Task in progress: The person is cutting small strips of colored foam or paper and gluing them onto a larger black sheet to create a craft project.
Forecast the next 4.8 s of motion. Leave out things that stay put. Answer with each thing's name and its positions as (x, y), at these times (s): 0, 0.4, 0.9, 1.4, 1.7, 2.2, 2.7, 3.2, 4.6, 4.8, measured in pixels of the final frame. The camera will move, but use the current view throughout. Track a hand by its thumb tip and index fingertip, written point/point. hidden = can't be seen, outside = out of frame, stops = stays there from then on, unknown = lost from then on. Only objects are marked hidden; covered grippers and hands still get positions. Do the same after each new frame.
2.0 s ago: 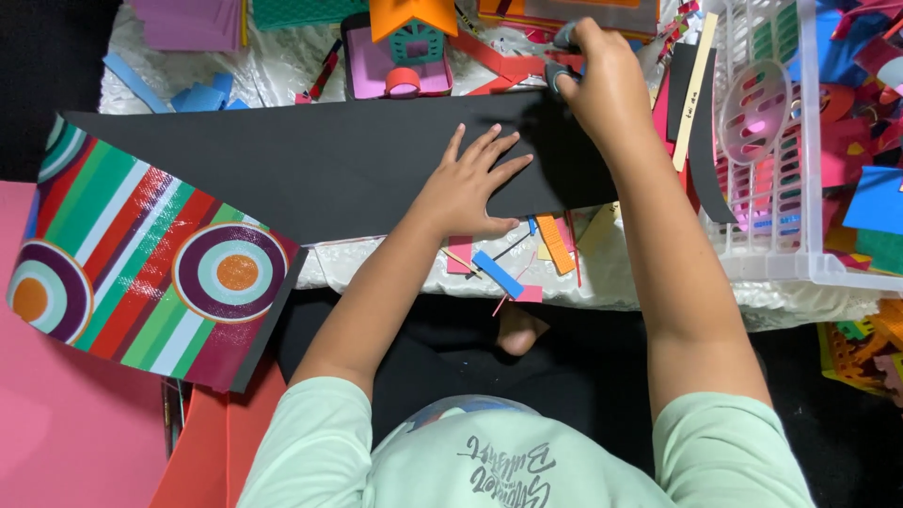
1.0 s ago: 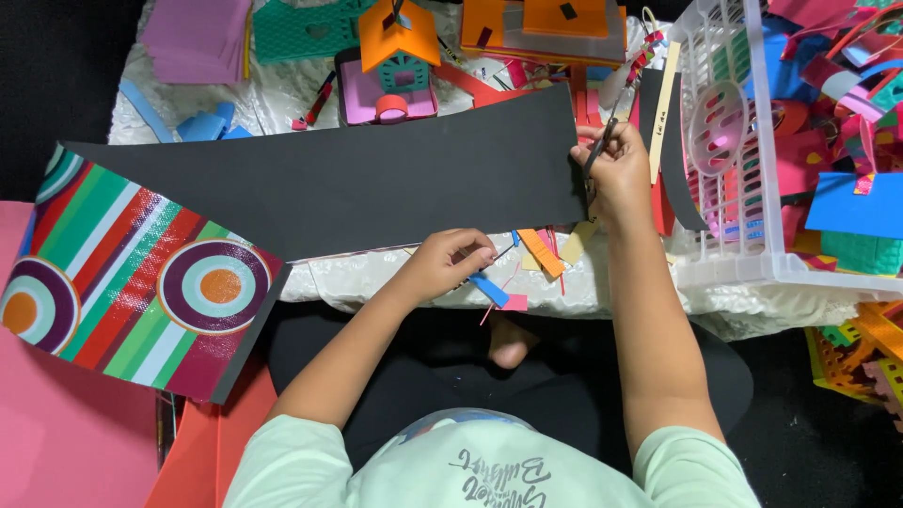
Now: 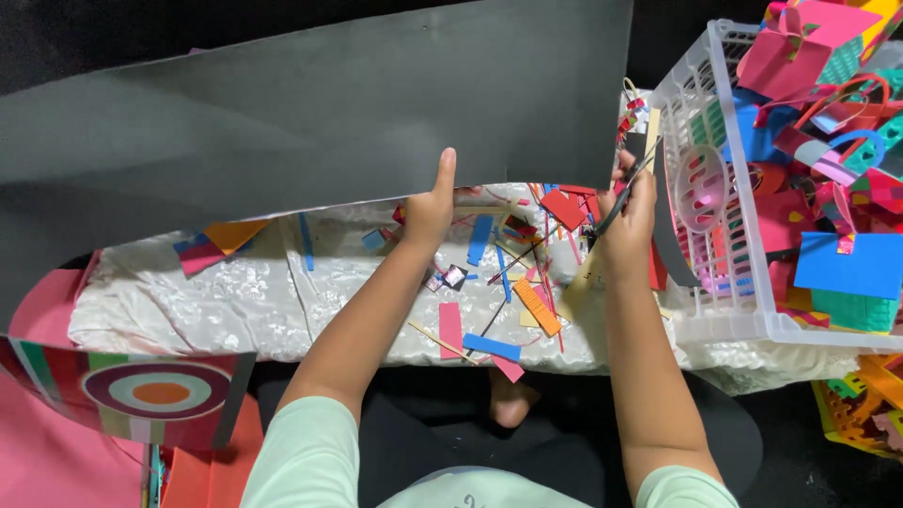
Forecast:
large black sheet with striped back: (268, 127) (264, 141) (260, 143) (273, 149) (271, 151) (267, 155) (266, 149) (268, 148) (273, 140) (275, 141)
black-handled scissors: (631, 183) (504, 221) (493, 201) (490, 205) (490, 204) (489, 203) (488, 203) (493, 201) (499, 193) (499, 192)
left hand: (441, 154)/(453, 166) (430, 141)/(454, 177) (423, 149)/(446, 184) (447, 168)/(446, 179) (439, 163)/(457, 198) (436, 163)/(454, 197) (435, 167)/(455, 203) (440, 170)/(456, 210) (450, 175)/(461, 217) (448, 174)/(461, 216)
right hand: (600, 180)/(619, 153) (499, 232)/(488, 236) (490, 203)/(486, 224) (481, 210)/(484, 229) (478, 208)/(476, 228) (479, 209)/(474, 224) (476, 210)/(476, 229) (479, 209)/(476, 226) (490, 196)/(482, 216) (489, 197)/(483, 218)

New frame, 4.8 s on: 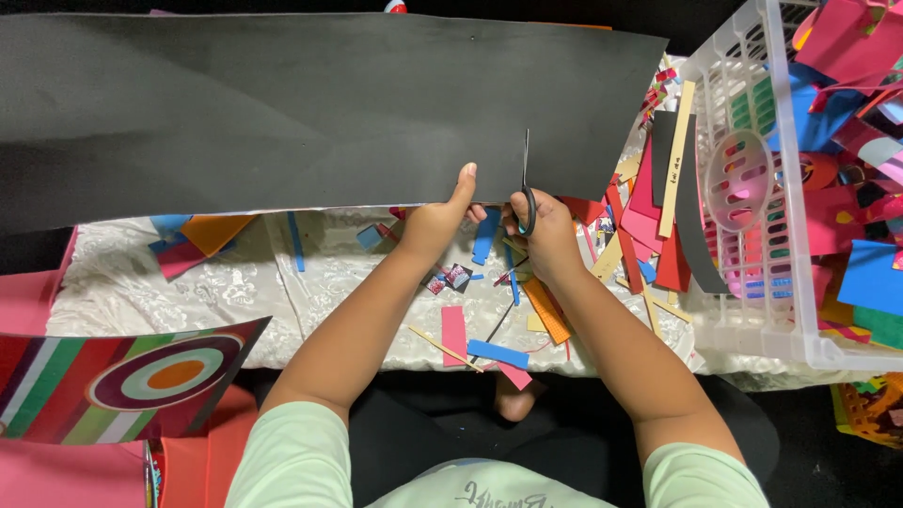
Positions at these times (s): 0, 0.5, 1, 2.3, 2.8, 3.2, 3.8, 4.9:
large black sheet with striped back: (268, 116) (266, 111) (272, 111) (320, 141) (320, 142) (318, 143) (313, 157) (305, 155)
black-handled scissors: (525, 185) (535, 181) (533, 179) (554, 168) (548, 169) (564, 162) (563, 162) (585, 152)
left hand: (470, 166)/(481, 214) (481, 170)/(490, 221) (481, 173)/(488, 224) (495, 189)/(498, 240) (493, 186)/(496, 237) (499, 194)/(501, 243) (501, 197)/(501, 245) (506, 205)/(504, 250)
right hand: (513, 191)/(505, 213) (521, 183)/(523, 208) (516, 181)/(524, 210) (544, 168)/(541, 197) (541, 171)/(539, 201) (558, 160)/(555, 197) (553, 164)/(554, 199) (576, 152)/(571, 188)

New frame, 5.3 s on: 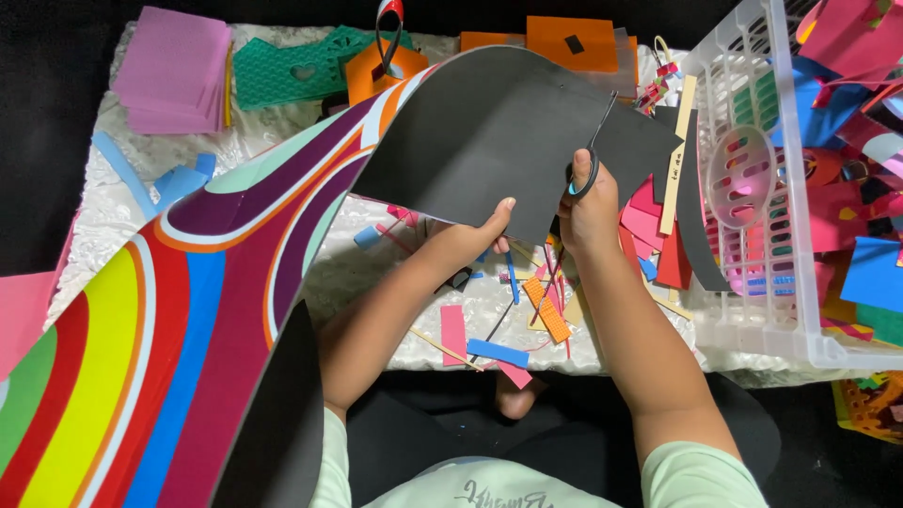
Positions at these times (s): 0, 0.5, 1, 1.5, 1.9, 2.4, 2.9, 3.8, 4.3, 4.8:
large black sheet with striped back: (310, 176) (299, 184) (83, 183) (58, 243) stops
black-handled scissors: (590, 145) (592, 151) (579, 148) (582, 148) (623, 132) (646, 149) (514, 196) (504, 224) stops
small black rectangle with patterned back: hidden (616, 167) (616, 167) (616, 167) (572, 178) (583, 150) (455, 62) (482, 70) (481, 66) (521, 97)
red rectangular strip: hidden hidden (505, 145) (505, 145) (505, 145) (505, 145) (505, 145) (533, 137) (549, 132) (521, 156)
left hand: (511, 203)/(507, 248) (510, 201)/(506, 247) (286, 152)/(315, 166) (236, 135)/(269, 122) (518, 204)/(507, 193) (529, 201)/(523, 173) (431, 131)/(426, 117) (444, 133)/(440, 108) (442, 133)/(437, 105) (465, 145)/(472, 124)
right hand: (580, 146)/(577, 184) (578, 147)/(580, 183) (577, 160)/(556, 167) (577, 156)/(560, 158) (596, 130)/(616, 138) (623, 135)/(648, 123) (529, 216)/(523, 170) (515, 166)/(522, 151) (561, 148)/(551, 143) (558, 162)/(558, 155)

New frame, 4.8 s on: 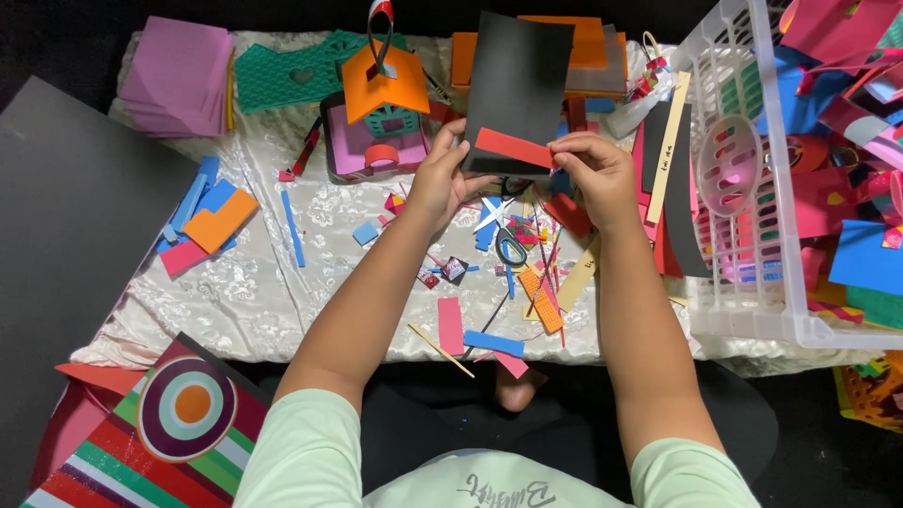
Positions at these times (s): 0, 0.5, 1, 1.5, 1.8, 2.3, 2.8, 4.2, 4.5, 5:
small black rectangle with patterned back: (516, 92) (514, 95) (509, 98) (510, 99) (510, 97) (510, 96) (524, 93) (539, 89) stops
red rectangular strip: (515, 148) (506, 167) (508, 167) (506, 168) (510, 164) (510, 163) (509, 169) (495, 160) stops
left hand: (462, 141)/(469, 119) (466, 146)/(471, 127) (469, 147)/(472, 127) (478, 168)/(479, 123) (475, 167)/(475, 120) (473, 166)/(474, 120) (477, 168)/(480, 114) (492, 153)/(496, 161) stops
right hand: (554, 156)/(554, 148) (544, 165)/(540, 159) (545, 165)/(539, 160) (544, 165)/(539, 160) (553, 155)/(551, 144) (551, 161)/(547, 153) (543, 167)/(545, 154) (528, 167)/(534, 157) stops

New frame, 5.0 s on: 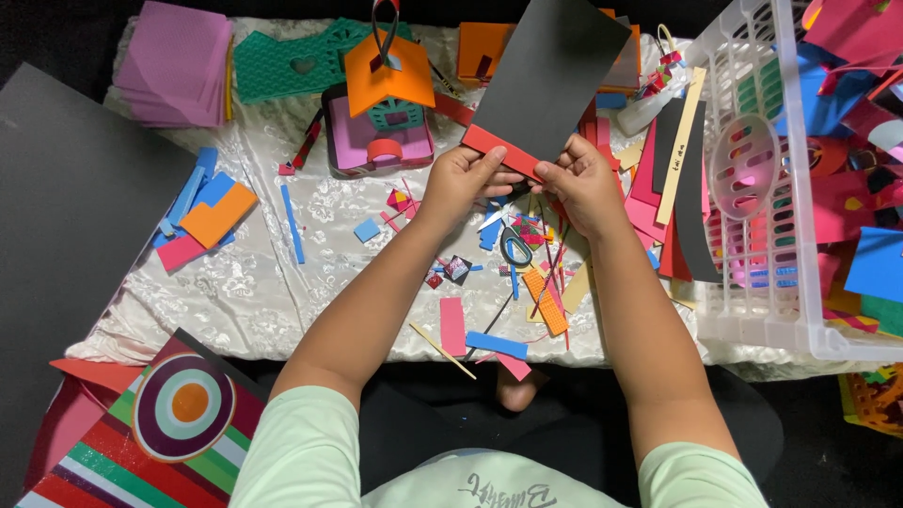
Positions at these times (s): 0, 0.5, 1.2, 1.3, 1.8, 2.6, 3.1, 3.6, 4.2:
black-handled scissors: (506, 219) (506, 219) (506, 219) (505, 217) (519, 205) (524, 186) stops
small black rectangle with patterned back: (549, 82) (598, 109) (533, 76) (539, 84) (541, 72) stops
red rectangular strip: (504, 154) (513, 142) (465, 113) (476, 122) stops
left hand: (499, 148)/(503, 153) (509, 158)/(511, 152) (474, 133)/(474, 147) (480, 140)/(478, 152) (475, 129)/(478, 138) stops
right hand: (538, 166)/(545, 148) (530, 187)/(548, 153) (513, 247)/(523, 187) (516, 250)/(524, 194) (534, 220)/(530, 193) (517, 202)/(522, 204) stops

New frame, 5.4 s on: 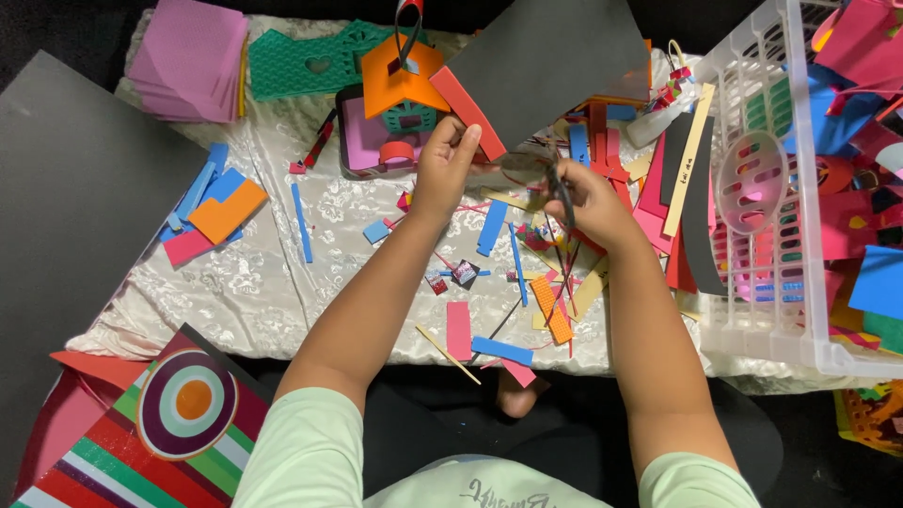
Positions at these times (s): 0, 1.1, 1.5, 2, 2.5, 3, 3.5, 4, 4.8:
small black rectangle with patterned back: (543, 71) (564, 95) (625, 133) (585, 138) (574, 142) stops
red rectangular strip: (467, 113) (494, 122) (530, 129) (572, 138) (542, 147) (537, 145) (536, 146) (532, 147) (527, 145)
left hand: (474, 128)/(481, 133) (494, 146)/(498, 143) (526, 185)/(547, 162) (505, 152)/(515, 143) (510, 168)/(508, 155) stops
right hand: (541, 207)/(547, 183) (559, 162)/(579, 156) (533, 184)/(558, 164) (563, 160)/(577, 157) (535, 175)/(552, 161) (530, 178)/(547, 162) (530, 178)/(547, 162) (526, 178)/(544, 163) (525, 181)/(533, 167)

